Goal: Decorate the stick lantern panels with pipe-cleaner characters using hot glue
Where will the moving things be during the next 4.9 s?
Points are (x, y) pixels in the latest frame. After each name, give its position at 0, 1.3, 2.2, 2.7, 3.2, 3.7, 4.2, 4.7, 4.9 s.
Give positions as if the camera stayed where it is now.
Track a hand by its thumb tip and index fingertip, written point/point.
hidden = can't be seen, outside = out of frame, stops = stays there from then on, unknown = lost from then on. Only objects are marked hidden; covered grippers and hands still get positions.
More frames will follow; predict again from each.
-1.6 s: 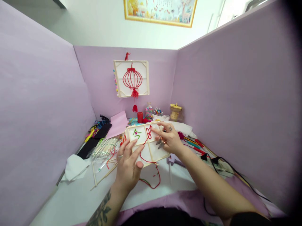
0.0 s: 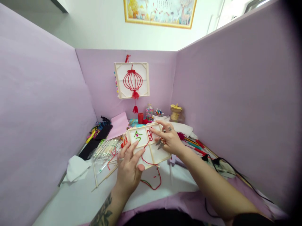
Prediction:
small red-handled thread snips: (160, 144) (163, 138) (168, 152) (163, 152) (167, 154) (169, 153) (169, 152) (190, 162) (181, 149)
left hand: (144, 168)/(144, 150) (147, 171)/(145, 152) (148, 173)/(146, 154) (149, 174)/(146, 155) (150, 174)/(147, 155) (150, 174)/(147, 155) (150, 173)/(146, 155) (146, 169)/(143, 151) (140, 162)/(136, 150)
right hand: (156, 137)/(150, 130) (165, 141)/(163, 147) (166, 146)/(165, 148) (160, 145)/(161, 148) (164, 147)/(164, 150) (163, 147)/(162, 150) (163, 147)/(161, 148) (177, 154)/(185, 164) (171, 146)/(173, 143)

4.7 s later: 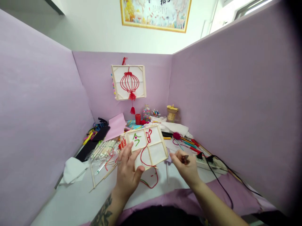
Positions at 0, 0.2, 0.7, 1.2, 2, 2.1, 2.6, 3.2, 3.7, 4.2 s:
small red-handled thread snips: (184, 159) (177, 148) (163, 138) stops
left hand: (142, 167)/(140, 150) (137, 160)/(133, 149) (142, 165)/(142, 153) (143, 166)/(144, 157) (143, 166)/(144, 162) stops
right hand: (172, 152)/(180, 162) (167, 144)/(169, 142) (162, 137)/(160, 146) (162, 139)/(163, 147) (161, 138)/(162, 146) (162, 139)/(163, 146) (162, 140)/(164, 147) (160, 138)/(163, 146) stops

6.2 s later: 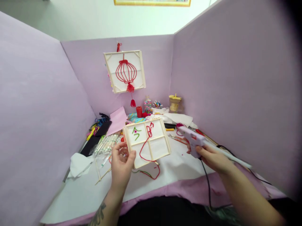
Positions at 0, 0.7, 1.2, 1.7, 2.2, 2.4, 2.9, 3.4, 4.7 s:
stick-frame lantern box with characters: (146, 143) (148, 149) stops
lilac hot glue gun: hidden (178, 148) (179, 151) (179, 149) (179, 149) (179, 149) (179, 150) (188, 154) (185, 145)
red yarn strand: (142, 157) (152, 165) (154, 166) (155, 166) (155, 166) (155, 166) (155, 166) (157, 164) (155, 169)
left hand: (134, 149)/(125, 144) (145, 165)/(134, 154) (148, 167)/(136, 155) stops

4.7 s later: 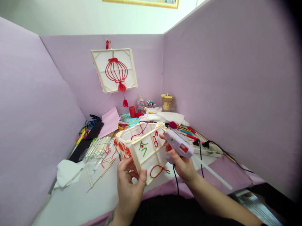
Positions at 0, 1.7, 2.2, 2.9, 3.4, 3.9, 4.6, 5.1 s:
stick-frame lantern box with characters: (143, 151) (144, 147) (143, 148) (140, 137) stops
lilac hot glue gun: (178, 144) (188, 140) (177, 153) (180, 145) (171, 156) (167, 164) stops
red yarn strand: (157, 171) (157, 171) (157, 171) (157, 171) (148, 171) (147, 170) (148, 162) (152, 157)
left hand: (143, 169)/(131, 159) (136, 162)/(123, 153) (131, 163)/(125, 149) (126, 156)/(122, 148) (138, 162)/(140, 161) (140, 162)/(142, 161) (146, 164)/(149, 160) (133, 165)/(136, 164)
right hand: (169, 151)/(165, 146) (177, 144)/(172, 140) (175, 150)/(170, 148) (176, 143)/(173, 142) (177, 160)/(171, 149) (158, 165)/(159, 166) (155, 156)/(158, 159) (171, 146)/(175, 151)

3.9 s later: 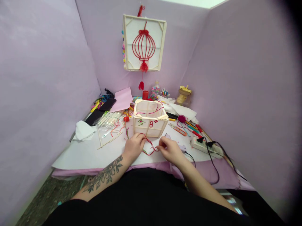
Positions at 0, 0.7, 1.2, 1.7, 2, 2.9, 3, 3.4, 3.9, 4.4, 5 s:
red yarn strand: (151, 146) (154, 139) (160, 136) (123, 144) (98, 150) stops
left hand: (144, 139)/(146, 139) (149, 142)/(152, 140) (138, 140)/(140, 140) unknown
right hand: (160, 145)/(160, 147) (160, 138)/(161, 141) (178, 132)/(180, 138) (159, 148)/(154, 147) (163, 152)/(157, 151) (164, 152)/(159, 153) (164, 151)/(159, 152) (166, 150)/(161, 151) (164, 150)/(158, 149) (164, 150)/(158, 149) (164, 152)/(159, 153)

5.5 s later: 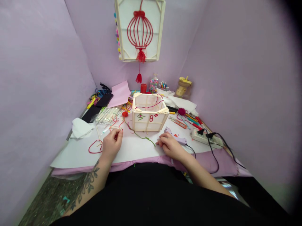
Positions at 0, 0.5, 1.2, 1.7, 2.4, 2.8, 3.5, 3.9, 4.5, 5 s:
red yarn strand: (96, 147) (96, 147) (96, 147) (96, 147) (104, 145) (105, 146) (108, 148) (151, 135) (158, 136) (157, 138)
green and multicolored yarn strand: (145, 137) (145, 137) (145, 137) (145, 137) (148, 138) (153, 141) (156, 147) stops
left hand: (122, 132)/(122, 134) (122, 132)/(122, 134) (122, 133)/(122, 134) (123, 133)/(123, 134) (145, 138)/(144, 141) (149, 137)/(148, 141) (146, 132)/(144, 135) (149, 135)/(148, 137) (156, 138)/(154, 141) (155, 140)/(151, 143)
right hand: (165, 146)/(161, 148) (167, 142)/(162, 143) (166, 145)/(161, 147) (165, 147)/(160, 147) (152, 141)/(152, 144) (157, 138)/(161, 141) (150, 135)/(149, 136) (159, 129)/(158, 134) (166, 126)/(166, 131) (169, 127)/(170, 124)

